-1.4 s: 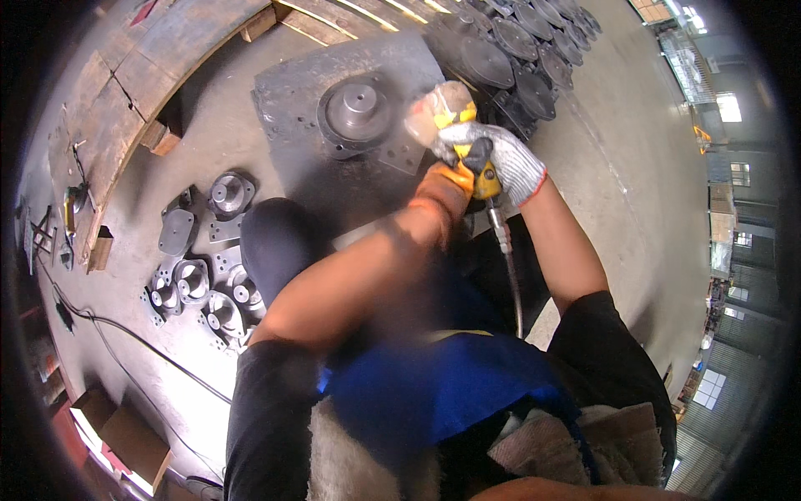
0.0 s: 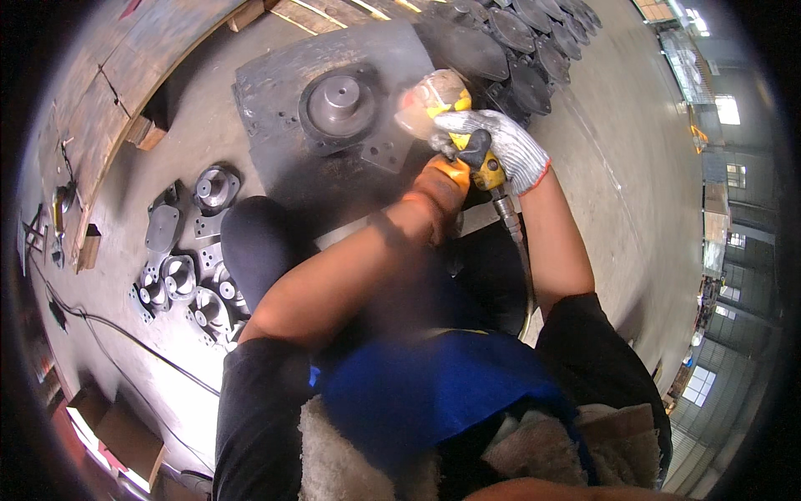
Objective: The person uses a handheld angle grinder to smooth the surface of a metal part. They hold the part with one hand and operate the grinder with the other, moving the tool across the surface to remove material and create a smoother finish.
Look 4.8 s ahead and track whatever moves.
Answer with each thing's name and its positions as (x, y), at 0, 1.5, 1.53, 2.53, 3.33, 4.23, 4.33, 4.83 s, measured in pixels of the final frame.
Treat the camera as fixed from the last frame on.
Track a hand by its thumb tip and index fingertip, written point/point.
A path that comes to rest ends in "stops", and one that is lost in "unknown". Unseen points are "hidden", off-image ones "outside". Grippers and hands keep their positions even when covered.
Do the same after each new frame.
yellow pneumatic angle grinder: (459, 129) (443, 180) (438, 182) (467, 139) (456, 118) (517, 135) (512, 137) (509, 156)
metal casting with round hub and drilled flange: (349, 113) (349, 113) (349, 113) (349, 113) (349, 113) (368, 115) (346, 108) (365, 138)
left hand: (462, 185)/(461, 176) (458, 241)/(467, 219) (456, 242)/(467, 220) (467, 194)/(465, 187) (457, 159)/(450, 157) (368, 115)/(353, 63) (332, 111)/(324, 69) (353, 148)/(319, 132)
right hand: (454, 124)/(446, 128) (431, 179)/(419, 189) (431, 178)/(417, 190) (459, 141)/(450, 142) (448, 118)/(439, 116) (517, 118)/(500, 118) (515, 119)/(494, 116) (499, 139)/(485, 140)

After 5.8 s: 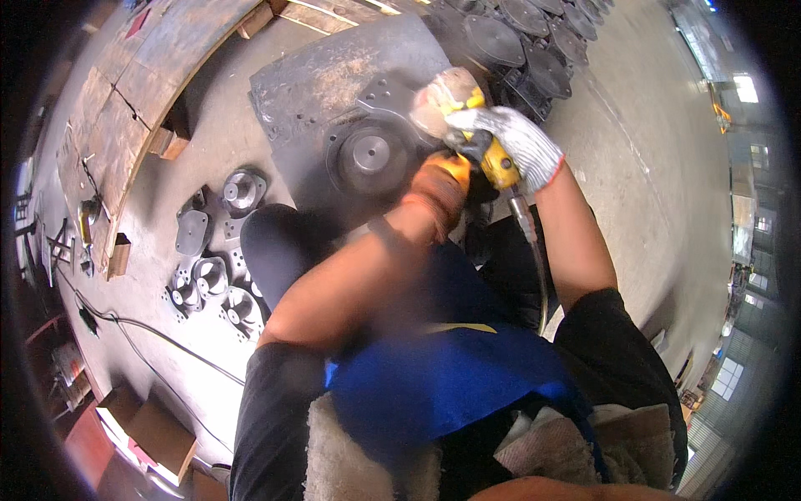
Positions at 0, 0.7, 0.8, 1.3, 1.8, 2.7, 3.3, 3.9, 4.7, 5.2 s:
yellow pneumatic angle grinder: (472, 128) (488, 147) (500, 159) (479, 139) (432, 164) (456, 222) (434, 221) (434, 206) (447, 212) (456, 194)
left hand: (454, 190)/(457, 181) (477, 205)/(476, 194) (491, 214)/(489, 205) (462, 192)/(461, 186) (446, 204)/(445, 203) (460, 276)/(464, 267) (436, 286)/(440, 270) (440, 257)/(443, 248) (455, 263)/(451, 254) (461, 240)/(453, 228)
right hand: (461, 116)/(449, 118) (485, 141)/(470, 143) (493, 154)/(481, 156) (468, 134)/(455, 137) (416, 182)/(406, 189) (441, 223)/(438, 224) (424, 220)/(417, 220) (422, 218)/(417, 206) (436, 215)/(432, 210) (445, 197)/(442, 197)

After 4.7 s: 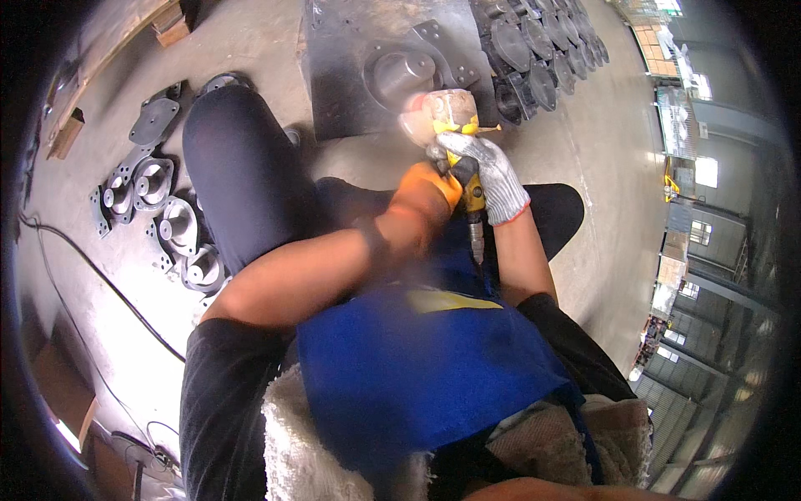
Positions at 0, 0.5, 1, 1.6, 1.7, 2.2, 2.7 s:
yellow pneumatic angle grinder: (457, 144) (467, 132) (468, 104) (468, 99) (472, 105) (483, 125) (461, 93)
left hand: (451, 194)/(445, 189) (458, 177)/(449, 168) (464, 148)/(449, 145) (457, 145)/(452, 146) (454, 148)/(451, 150) (460, 160)/(464, 162) (438, 144)/(439, 142)
right hand: (450, 141)/(441, 140) (461, 129)/(454, 131) (467, 103)/(455, 97) (470, 93)/(455, 89) (472, 98)/(455, 93) (479, 113)/(470, 110) (464, 87)/(445, 75)

